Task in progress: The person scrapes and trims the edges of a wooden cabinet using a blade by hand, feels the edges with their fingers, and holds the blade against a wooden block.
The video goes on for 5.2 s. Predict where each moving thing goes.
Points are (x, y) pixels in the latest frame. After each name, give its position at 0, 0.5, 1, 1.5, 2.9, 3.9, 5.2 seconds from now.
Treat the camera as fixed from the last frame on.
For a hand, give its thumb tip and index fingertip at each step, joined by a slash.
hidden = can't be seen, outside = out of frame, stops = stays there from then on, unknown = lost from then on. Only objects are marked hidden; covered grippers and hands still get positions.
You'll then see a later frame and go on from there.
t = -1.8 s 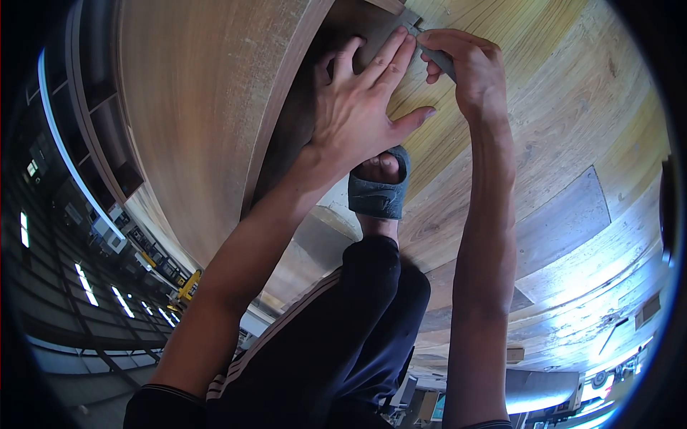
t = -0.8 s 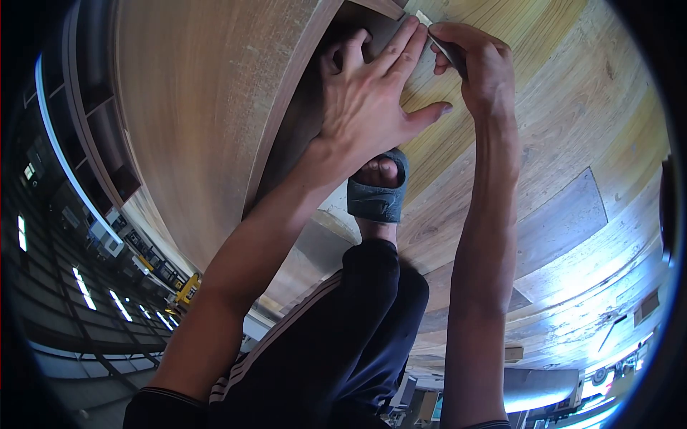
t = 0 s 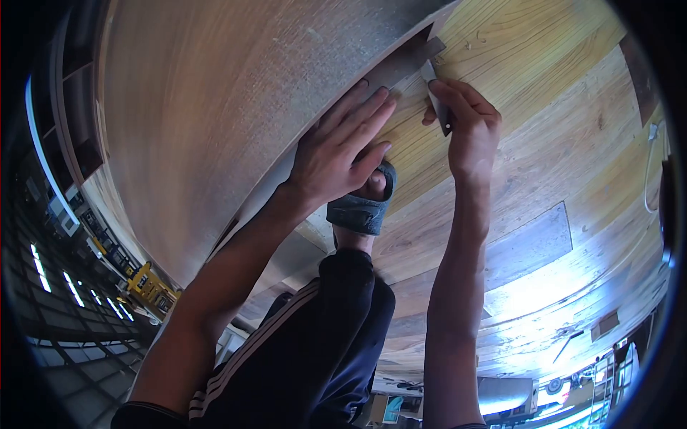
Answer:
metal utility knife blade: (438, 99) (413, 101) (434, 86) (430, 87) (449, 77) hidden (577, 103)
left hand: (386, 144)/(394, 99) (385, 122)/(396, 81) (400, 113)/(417, 67) (398, 118)/(413, 69) (419, 115)/(430, 64) (421, 110)/(441, 63) (422, 73)/(452, 60)
right hand: (441, 86)/(432, 82) (414, 89)/(406, 85) (436, 74)/(426, 70) (433, 75)/(423, 73) (451, 62)/(441, 62) unknown

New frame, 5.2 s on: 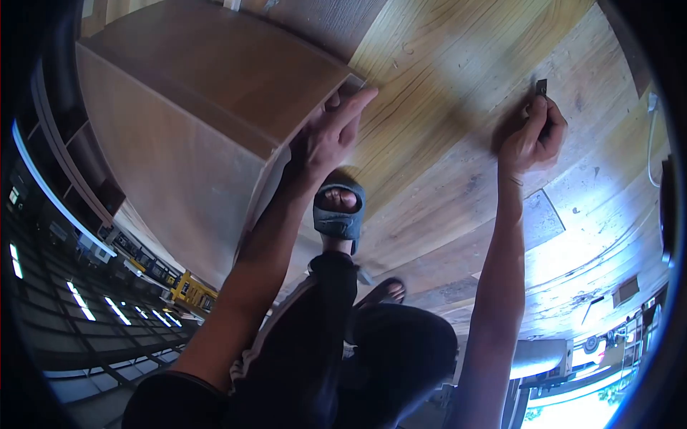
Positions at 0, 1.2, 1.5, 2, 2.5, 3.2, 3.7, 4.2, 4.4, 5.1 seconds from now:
metal utility knife blade: (541, 90) (388, 113) (378, 101) (379, 99) (380, 97) (381, 99) (379, 98) (375, 96) (384, 92) (373, 76)
left hand: (354, 105)/(374, 90) (345, 117)/(349, 128) (287, 129)/(282, 128) (291, 125)/(278, 125) (294, 125)/(278, 120) (294, 124)/(278, 124) (297, 125)/(276, 122) (297, 125)/(277, 124) (295, 128)/(282, 123) (322, 160)/(318, 143)
right hand: (542, 101)/(541, 99) (393, 108)/(396, 99) (386, 89)/(380, 83) (382, 86)/(376, 80) (386, 86)/(375, 81) (384, 85)/(372, 80) (383, 86)/(371, 80) (379, 82)/(367, 77) (390, 81)/(377, 73) (383, 83)/(389, 74)

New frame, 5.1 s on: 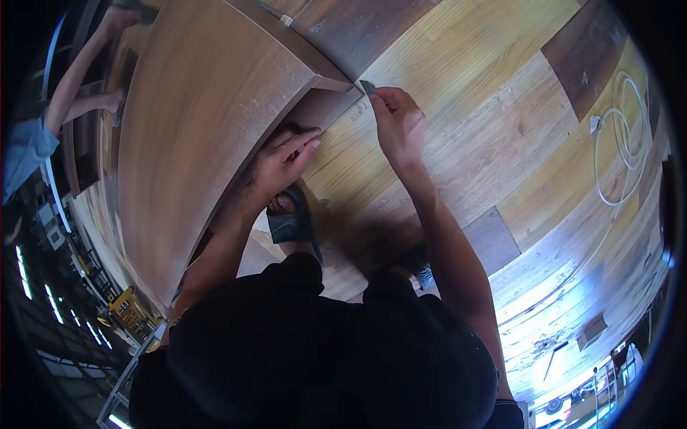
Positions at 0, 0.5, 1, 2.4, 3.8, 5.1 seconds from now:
metal utility knife blade: (369, 91) (366, 95) (356, 110) (362, 110) (387, 96) (367, 104)
left hand: (315, 148)/(317, 132) (302, 146)/(301, 130) (301, 147)/(302, 133) (303, 140)/(302, 129) (348, 126)/(355, 107) (326, 123)/(324, 114)
right hand: (375, 96)/(380, 93) (371, 104)/(373, 97) (360, 115)/(356, 107) (371, 99)/(363, 102) (389, 99)/(391, 96) (373, 109)/(374, 104)

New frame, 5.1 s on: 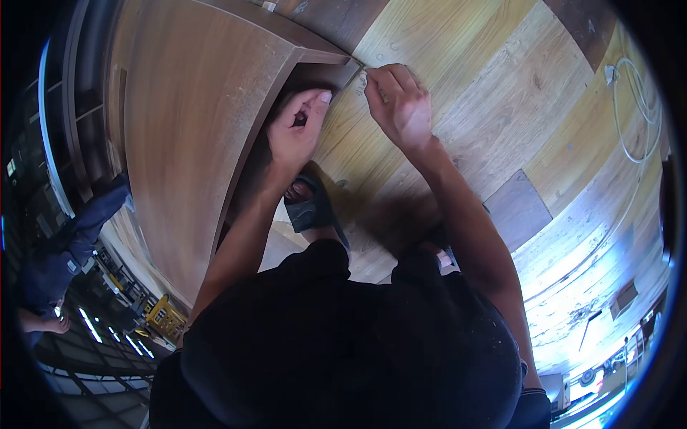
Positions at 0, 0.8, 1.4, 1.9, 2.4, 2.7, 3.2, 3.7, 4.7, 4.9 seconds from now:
metal utility knife blade: (367, 73) (286, 178) (292, 195) (351, 75) (358, 63) (353, 71) (345, 75) (313, 123) (354, 70) (342, 107)
left hand: (326, 99)/(324, 90) (260, 235)/(250, 216) (283, 186)/(286, 195) (253, 253)/(263, 252) (254, 271)/(259, 267) (255, 278)/(259, 274) (255, 286)/(258, 283) (244, 278)/(249, 276) (251, 289)/(255, 287) (264, 307)/(268, 308)
right hand: (374, 77)/(374, 71) (298, 173)/(293, 167) (306, 209)/(304, 201) (360, 83)/(357, 76) (357, 77)/(367, 67) (349, 83)/(358, 69) (346, 82)/(350, 74) (316, 127)/(313, 120) (354, 76)/(358, 68) (330, 95)/(339, 94)

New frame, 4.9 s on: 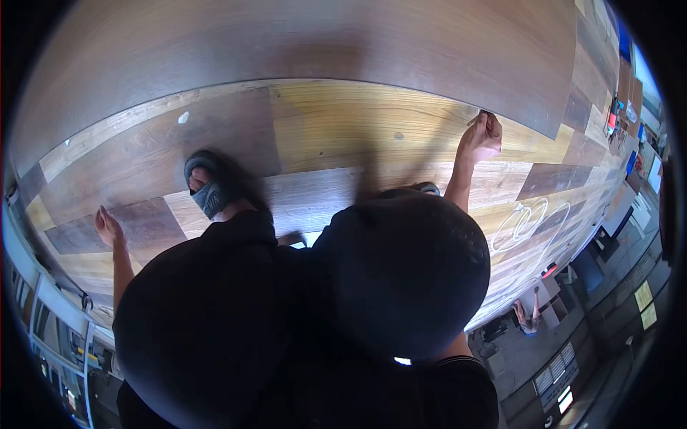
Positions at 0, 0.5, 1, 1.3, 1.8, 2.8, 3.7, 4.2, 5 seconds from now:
metal utility knife blade: (476, 118) (428, 108) (358, 95) (310, 92) (418, 111) (431, 87) (246, 80) (214, 104) (215, 86)
left hand: (101, 204)/(101, 208) (123, 229)/(123, 243) unknown
right hand: (486, 111)/(482, 112) (440, 97)/(439, 101) (370, 82)/(363, 87) (318, 84)/(322, 79) (427, 107)/(426, 102) (429, 96)/(430, 91) (246, 88)/(251, 82) (212, 101)/(222, 93) (213, 94)/(218, 83)

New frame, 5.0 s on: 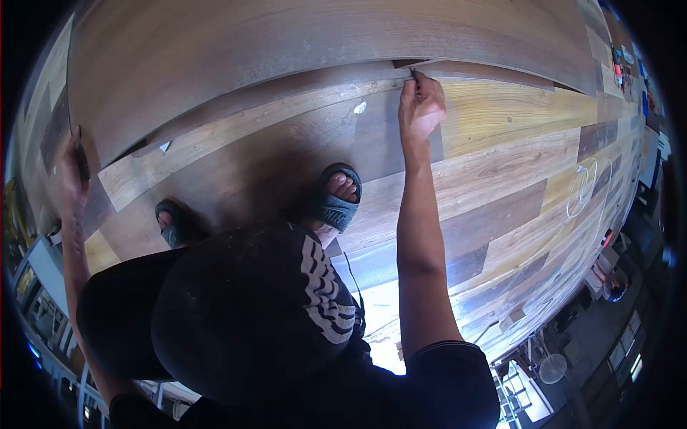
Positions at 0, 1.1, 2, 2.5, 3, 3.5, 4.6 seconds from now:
metal utility knife blade: (413, 74) (398, 79) (313, 89) (364, 79) (411, 75) (339, 82) (184, 131)
right hand: (412, 81)/(415, 72) (396, 85)/(400, 77) (312, 94)/(315, 84) (229, 130)/(225, 122) (407, 81)/(414, 74) (337, 90)/(346, 82) (183, 137)/(187, 129)

